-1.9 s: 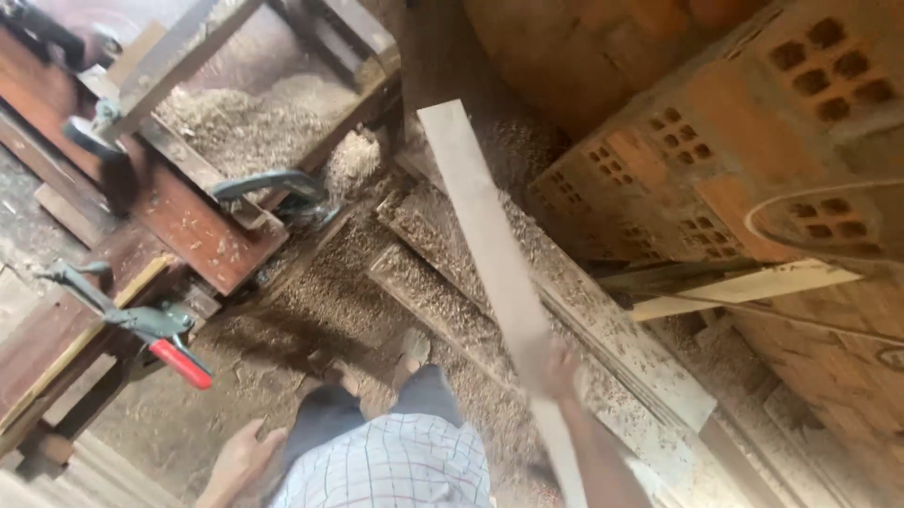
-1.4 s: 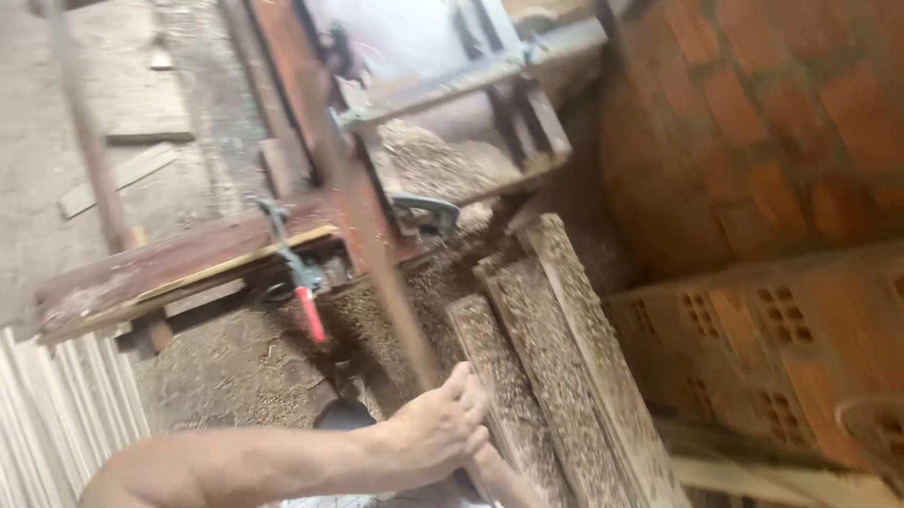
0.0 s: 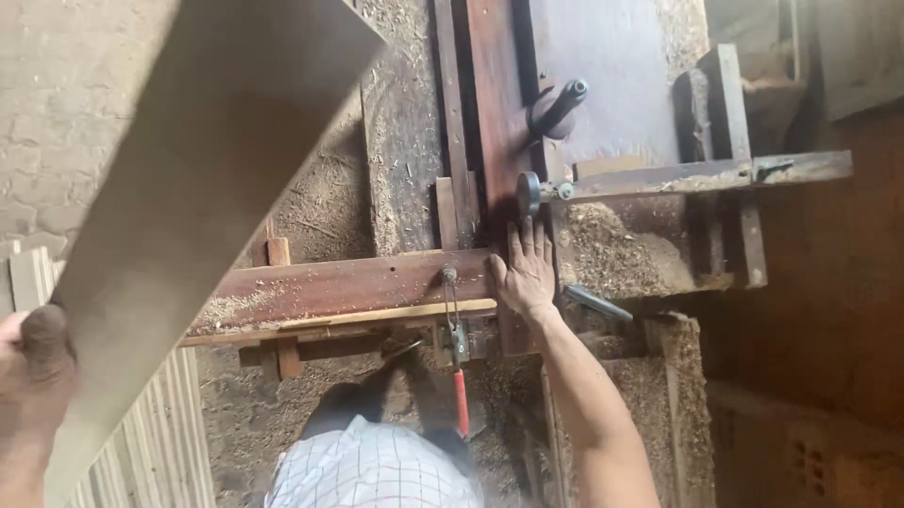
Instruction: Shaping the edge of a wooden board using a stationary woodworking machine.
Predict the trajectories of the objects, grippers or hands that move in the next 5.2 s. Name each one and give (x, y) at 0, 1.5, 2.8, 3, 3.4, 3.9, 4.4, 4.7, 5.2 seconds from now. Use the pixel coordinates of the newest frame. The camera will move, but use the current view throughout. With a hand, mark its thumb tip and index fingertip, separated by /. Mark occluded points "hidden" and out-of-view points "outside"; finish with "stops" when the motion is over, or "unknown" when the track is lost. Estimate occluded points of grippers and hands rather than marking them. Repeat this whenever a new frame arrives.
long pale wooden board: hidden (316, 266) (253, 273) (259, 268) (277, 183) (290, 135) (296, 115) (300, 108) (295, 105)
reddish wooden sliding carriage: (332, 296) (332, 296) (332, 296) (291, 314) (280, 242) (279, 206) (273, 188) (266, 181) (261, 175)
red-handled toggle clamp: (456, 346) (456, 346) (434, 336) (427, 330) (425, 253) (421, 209) (420, 192) stops
right hand: (493, 256)/(511, 223) (489, 253)/(488, 228) (444, 329)/(457, 317) (435, 272)/(451, 236) (429, 202)/(450, 159) (426, 156)/(448, 115) (428, 138)/(448, 99) (429, 133)/(448, 96) (431, 129)/(450, 93)

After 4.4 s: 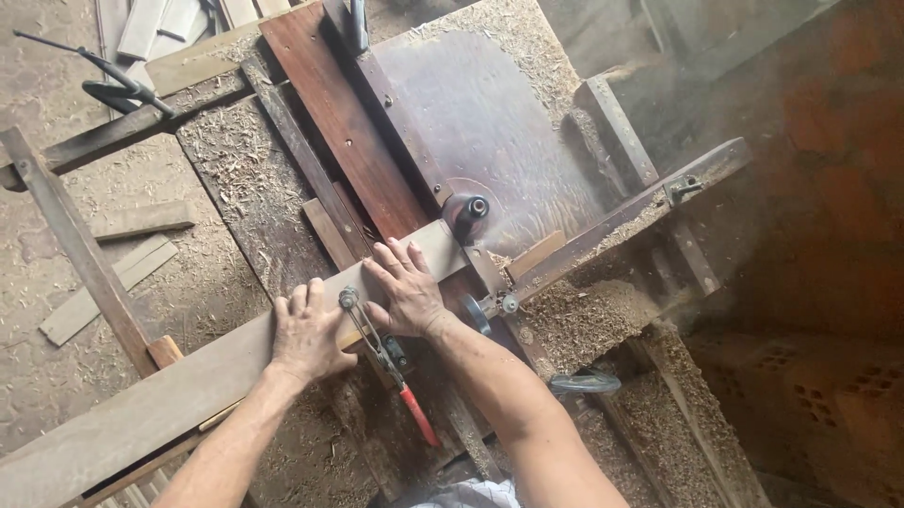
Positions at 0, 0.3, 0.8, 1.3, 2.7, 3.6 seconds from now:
long pale wooden board: (226, 367) (227, 358) (220, 356) (216, 353) (160, 293) (248, 475)
reddish wooden sliding carriage: (233, 406) (222, 405) (212, 399) (211, 395) (217, 323) (339, 403)
red-handled toggle clamp: (386, 361) (385, 359) (383, 352) (379, 347) (351, 265) (442, 416)
left hand: (352, 362)/(340, 310) (347, 357)/(347, 293) (349, 353)/(345, 288) (346, 349)/(343, 286) (289, 252)/(257, 245) (224, 489)/(229, 476)
right hand: (368, 306)/(369, 258) (366, 301)/(367, 254) (366, 295)/(368, 249) (363, 292)/(363, 245) (351, 303)/(358, 291) (447, 482)/(454, 475)

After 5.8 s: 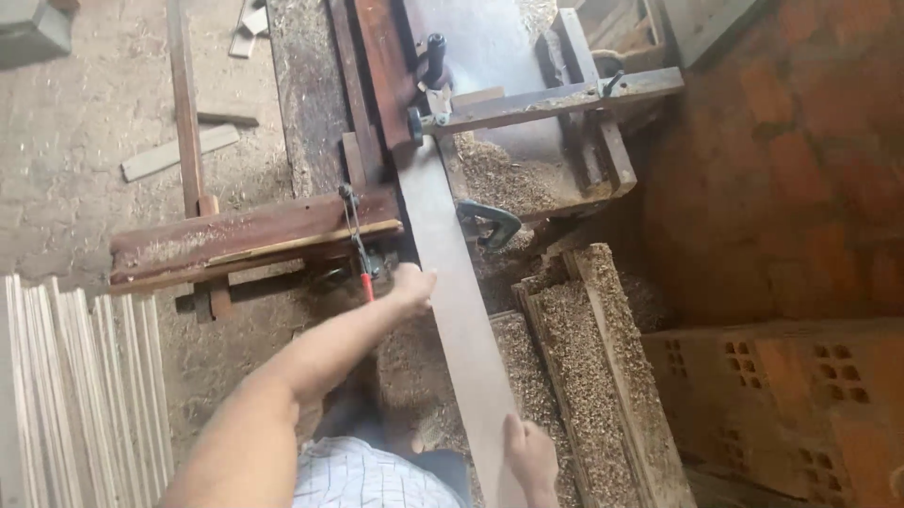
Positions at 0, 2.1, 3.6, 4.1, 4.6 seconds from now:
long pale wooden board: (466, 346) (425, 248) (418, 229) (418, 208) (410, 156)
left hand: (433, 271)/(426, 284) (399, 104)/(386, 116) (407, 151)/(381, 166) (402, 115)/(378, 121) (394, 71)/(374, 84)
right hand: (511, 417)/(511, 442) (482, 394)/(482, 414) unknown

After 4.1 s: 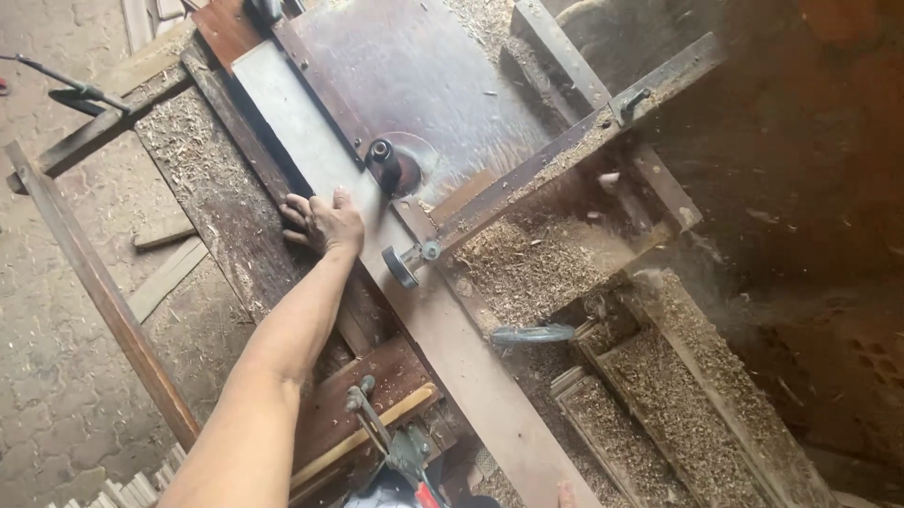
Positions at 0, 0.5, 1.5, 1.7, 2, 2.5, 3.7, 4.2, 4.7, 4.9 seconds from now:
long pale wooden board: (410, 289) (370, 218) (317, 183) (311, 190) (309, 171) (278, 171) (215, 90) (215, 57) (204, 36) (176, 19)
left hand: (345, 190)/(319, 201) (309, 133)/(293, 153) (371, 233)/(338, 239) (381, 249)/(351, 254) (370, 227)/(340, 230) (344, 197)/(321, 203) (292, 128)/(271, 138) (267, 84)/(252, 99) (261, 67)/(247, 83) (265, 86)/(255, 96)

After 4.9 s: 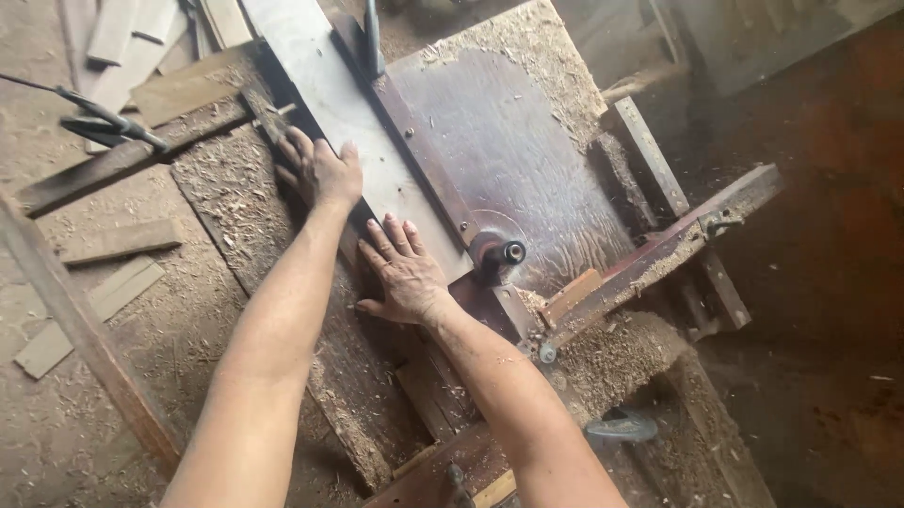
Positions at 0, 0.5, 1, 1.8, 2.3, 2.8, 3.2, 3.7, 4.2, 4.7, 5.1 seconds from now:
long pale wooden board: (336, 99) outside (165, 98) hidden hidden hidden hidden hidden hidden hidden hidden
long pale wooden board: (720, 435) (720, 435) (720, 435) (720, 435) (710, 469) (665, 478) (639, 468) outside outside outside outside
left hand: (351, 147)/(326, 149) (301, 447)/(285, 431) outside/(340, 501) unknown
right hand: (361, 310)/(364, 240) (233, 211)/(241, 139) outside outside outside outside outside outside outside outside outside

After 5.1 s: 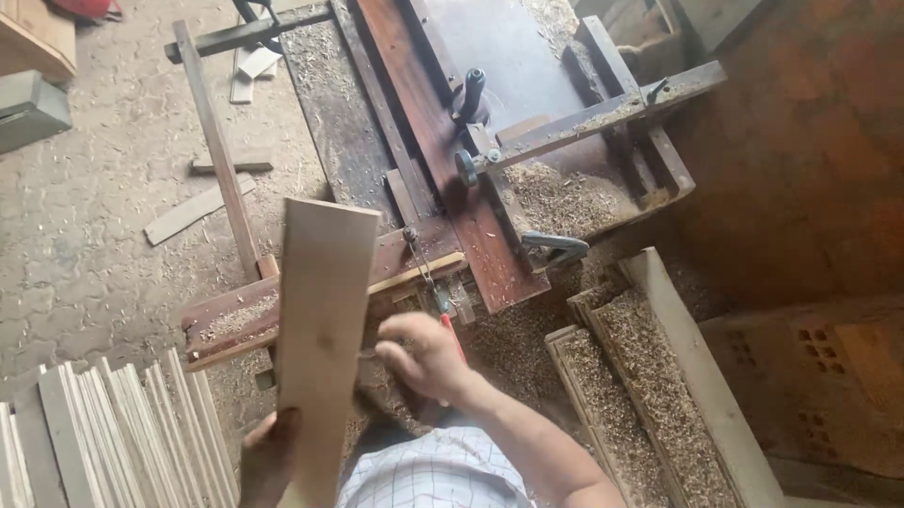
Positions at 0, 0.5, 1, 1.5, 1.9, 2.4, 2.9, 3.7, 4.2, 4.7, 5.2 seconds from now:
long pale wooden board: (319, 367) (262, 318) (272, 272) (290, 289) (285, 283) (300, 274) (300, 265) (288, 167) (285, 147) (292, 140) (296, 140)
reddish wooden sliding carriage: (325, 289) (325, 289) (325, 289) (325, 289) (325, 289) (325, 289) (325, 289) (276, 233) (267, 213) (275, 214) (287, 212)
red-handled toggle clamp: (435, 292) (435, 292) (429, 294) (431, 310) (431, 310) (428, 305) (425, 296) (397, 228) (388, 212) (385, 207) (385, 201)
left hand: (293, 412)/(305, 416) (215, 349)/(216, 378) (318, 253)/(298, 278) (374, 271)/(342, 285) (402, 306)/(405, 252) (404, 304)/(405, 257) (405, 298)/(406, 250) (374, 219)/(377, 177) (372, 203)/(369, 165) (370, 200)/(367, 163) (370, 193)/(363, 158)
right hand: (388, 340)/(390, 329) (467, 244)/(470, 218) (440, 350)/(445, 355) (441, 230)/(444, 214) (444, 239)/(444, 225) (420, 353)/(442, 328) (429, 300)/(443, 283) (390, 181)/(399, 150) (386, 160)/(395, 131) (386, 152)/(395, 126) (388, 149)/(397, 123)

